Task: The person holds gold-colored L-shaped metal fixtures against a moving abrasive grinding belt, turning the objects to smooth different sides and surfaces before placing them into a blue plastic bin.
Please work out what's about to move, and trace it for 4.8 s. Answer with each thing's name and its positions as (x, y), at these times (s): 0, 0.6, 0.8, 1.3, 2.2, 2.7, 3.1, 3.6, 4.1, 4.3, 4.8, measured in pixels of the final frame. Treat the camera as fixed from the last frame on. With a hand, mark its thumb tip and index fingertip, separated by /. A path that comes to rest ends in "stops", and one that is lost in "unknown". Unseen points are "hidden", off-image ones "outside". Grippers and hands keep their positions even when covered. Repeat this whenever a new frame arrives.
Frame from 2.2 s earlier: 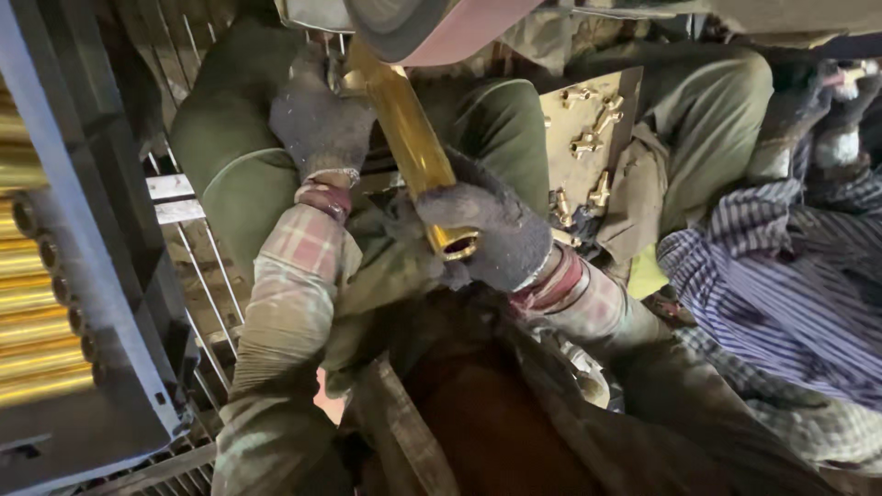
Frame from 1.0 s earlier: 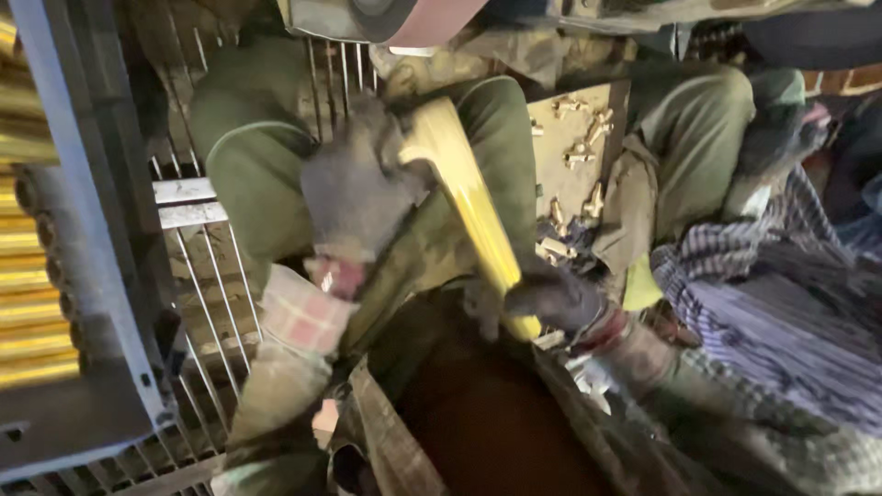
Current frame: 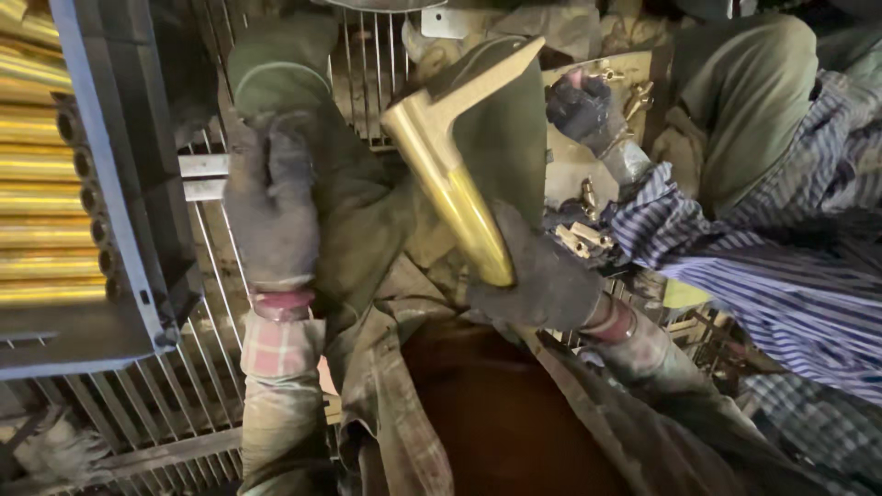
gold L-shaped metal fixture: (444, 179) (410, 189) (427, 146) (414, 79) (423, 73) (420, 68) (415, 65) (413, 61) (406, 74) stops
left hand: (290, 150)/(258, 108) (348, 150)/(365, 123) (365, 102)/(375, 74) (404, 64)/(385, 26) (400, 77)/(359, 26) (355, 38)/(367, 25) (351, 42)/(369, 28) (350, 40)/(360, 18) (346, 42)/(366, 24) (353, 45)/(366, 37) (362, 54)/(360, 31)
right hand: (474, 293)/(471, 192) (475, 321)/(462, 222) (469, 283)/(459, 167) (443, 156)/(418, 115) (464, 131)/(421, 118) (464, 156)/(427, 120) (461, 164)/(406, 94) (435, 112)/(410, 90) (445, 95)/(414, 128) (426, 70)/(408, 100) (419, 61)/(378, 71)

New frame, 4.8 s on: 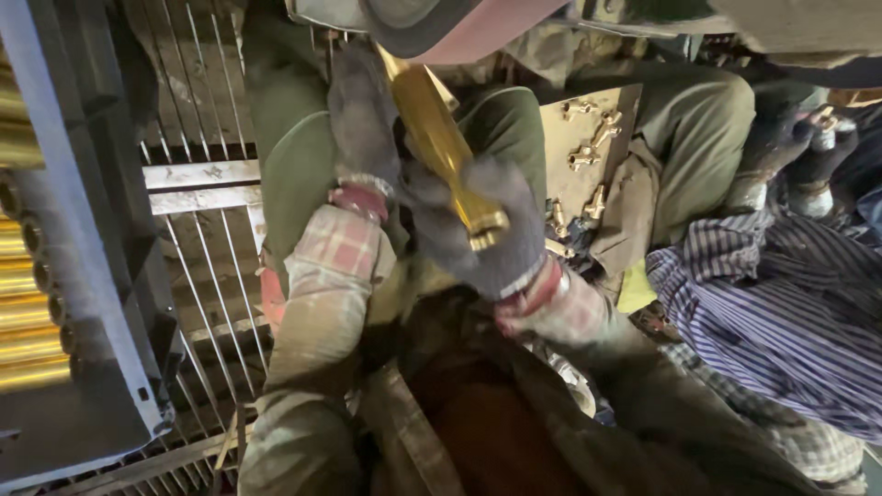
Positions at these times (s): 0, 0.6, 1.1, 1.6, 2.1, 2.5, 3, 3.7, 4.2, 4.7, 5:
gold L-shaped metal fixture: (427, 117) (428, 110) (421, 105) (424, 109) (435, 124) (436, 115) (437, 97) (487, 282) (529, 244) (474, 83) (467, 63)
left hand: (357, 66)/(352, 32) (357, 61)/(372, 40) (358, 48)/(359, 25) (354, 54)/(361, 31) (362, 60)/(365, 38) (357, 48)/(353, 25) (358, 48)/(344, 21) (394, 292)/(387, 228) (454, 384)/(402, 263) (367, 90)/(354, 51) (380, 50)/(365, 27)
right hand: (479, 164)/(421, 155) (475, 127)/(435, 146) (448, 158)/(432, 147) (468, 147)/(419, 142) (502, 180)/(417, 163) (505, 145)/(428, 142) (522, 116)/(479, 132) (463, 340)/(451, 250) (490, 243)/(521, 153) (466, 95)/(461, 64) (454, 77)/(454, 51)

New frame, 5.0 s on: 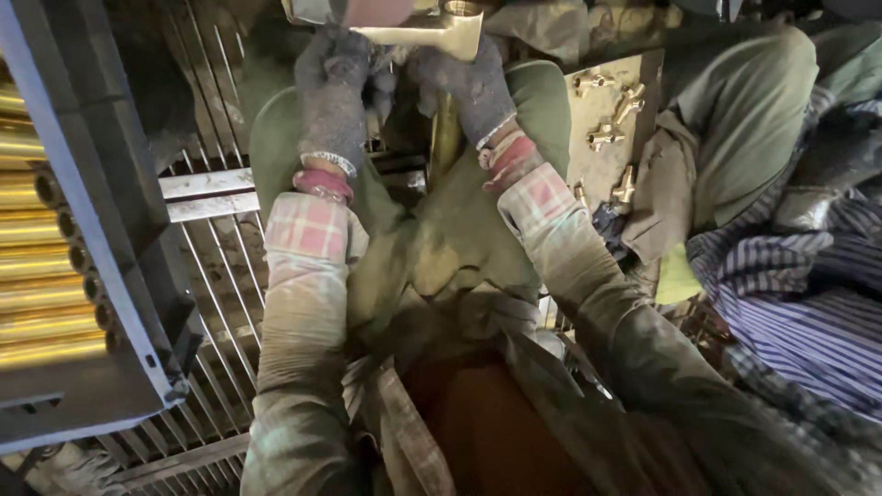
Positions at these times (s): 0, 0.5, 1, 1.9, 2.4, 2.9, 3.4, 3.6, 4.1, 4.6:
gold L-shaped metal fixture: (448, 48) (433, 55) (455, 55) (459, 49) (453, 50) (447, 49) (440, 41) (437, 57) (437, 54) (426, 52)
left hand: (360, 45)/(348, 25) (337, 49)/(316, 39) (364, 62)/(348, 37) (377, 59)/(365, 36) (370, 58)/(368, 49) (359, 53)/(355, 46) (343, 52)/(328, 34) (344, 59)/(321, 46) (337, 56)/(311, 38) (329, 72)/(295, 45)
right hand: (433, 63)/(435, 38) (417, 61)/(418, 32) (430, 61)/(433, 41) (452, 42)/(441, 27) (423, 66)/(421, 51) (419, 66)/(413, 58) (415, 69)/(415, 32) (407, 65)/(406, 44) (407, 61)/(412, 40) (399, 66)/(403, 44)

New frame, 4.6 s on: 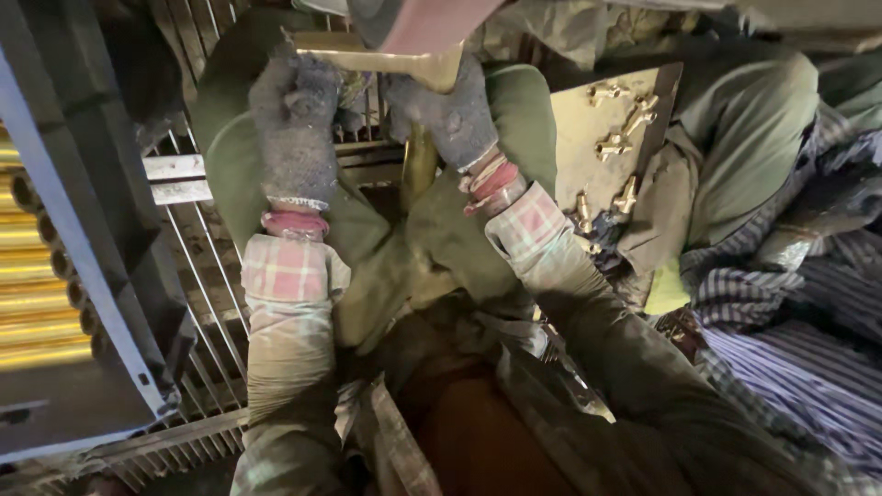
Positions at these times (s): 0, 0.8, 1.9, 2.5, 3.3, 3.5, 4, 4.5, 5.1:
gold L-shaped metal fixture: (430, 72) (431, 87) (477, 184) (420, 71) (430, 67) (441, 86) (532, 213) (501, 274) (579, 256)
left hand: (328, 89)/(292, 58) (332, 89)/(304, 69) (444, 238)/(421, 194) (409, 104)/(368, 82) (334, 20)/(350, 14) (338, 53)/(346, 47) (446, 369)/(514, 323) (317, 337)/(277, 284) (348, 289)/(327, 245)
right hand: (402, 87)/(407, 63) (414, 92)/(413, 66) (433, 181)/(445, 140) (397, 85)/(397, 66) (389, 89)/(406, 48) (405, 133)/(409, 92) (453, 176)/(473, 139) (457, 341)/(455, 292) (527, 300)/(539, 247)

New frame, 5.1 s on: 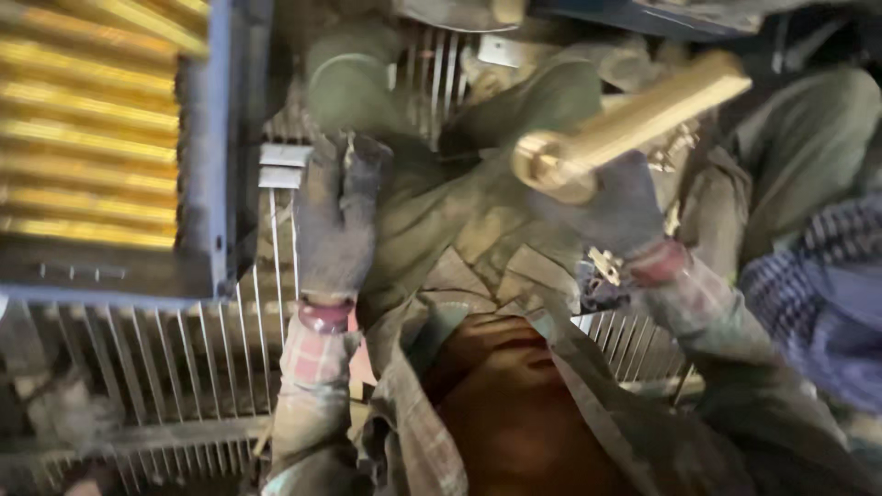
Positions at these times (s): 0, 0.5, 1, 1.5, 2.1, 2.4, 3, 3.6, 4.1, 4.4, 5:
gold L-shaped metal fixture: (579, 158) (519, 135) (496, 42) (486, 24) (481, 33) (479, 32) (487, 109) (520, 164) (489, 168) (424, 163) (190, 159)
left hand: (369, 168)/(354, 136) (452, 146)/(451, 117) (430, 67)/(423, 42) (430, 30)/(431, 26) (428, 28)/(433, 25) (429, 32)/(435, 27) (434, 105)/(434, 75) (444, 193)/(453, 138) (399, 220)/(400, 155) (365, 198)/(354, 163) (362, 246)/(316, 204)
right hand: (533, 206)/(542, 157) (528, 132)/(538, 96) (518, 39)/(515, 0) (490, 18)/outside (490, 62)/(487, 27) (494, 71)/(471, 15) (518, 124)/(516, 90) (530, 131)/(534, 102) (476, 136)/(499, 113) (406, 211)/(418, 151) (231, 241)/(165, 198)

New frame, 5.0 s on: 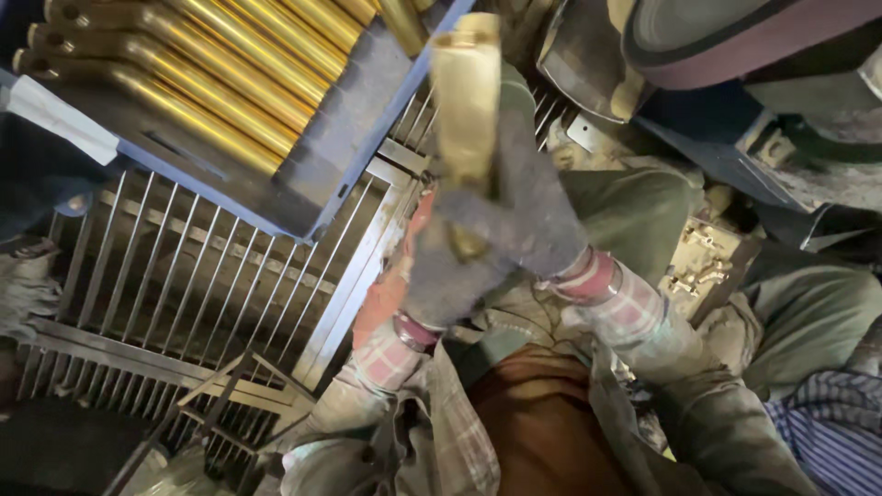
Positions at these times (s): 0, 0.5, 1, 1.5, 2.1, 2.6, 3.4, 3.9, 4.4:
gold L-shaped metal fixture: (466, 124) outside (315, 42) (315, 42) hidden hidden hidden hidden hidden
gold L-shaped metal fixture: (158, 99) (158, 99) (158, 99) (158, 99) (158, 99) (158, 99) (166, 162) (199, 176) (222, 147)
left hand: (515, 254)/(489, 203) (330, 20)/(295, 2) (304, 62)/(287, 86) (252, 6)/(242, 23) (242, 6)/(178, 5) (285, 26)/(261, 34) (51, 97)/outside (96, 110)/(61, 99) (152, 192)/(143, 187)
right hand: (449, 198)/(456, 144) (541, 212)/(547, 181) (539, 206)/(545, 183) (546, 205)/(551, 188) (551, 200)/(544, 185) (555, 196)/(543, 182) (555, 184)/(540, 176) (548, 179)/(533, 174) (550, 178)/(539, 169)

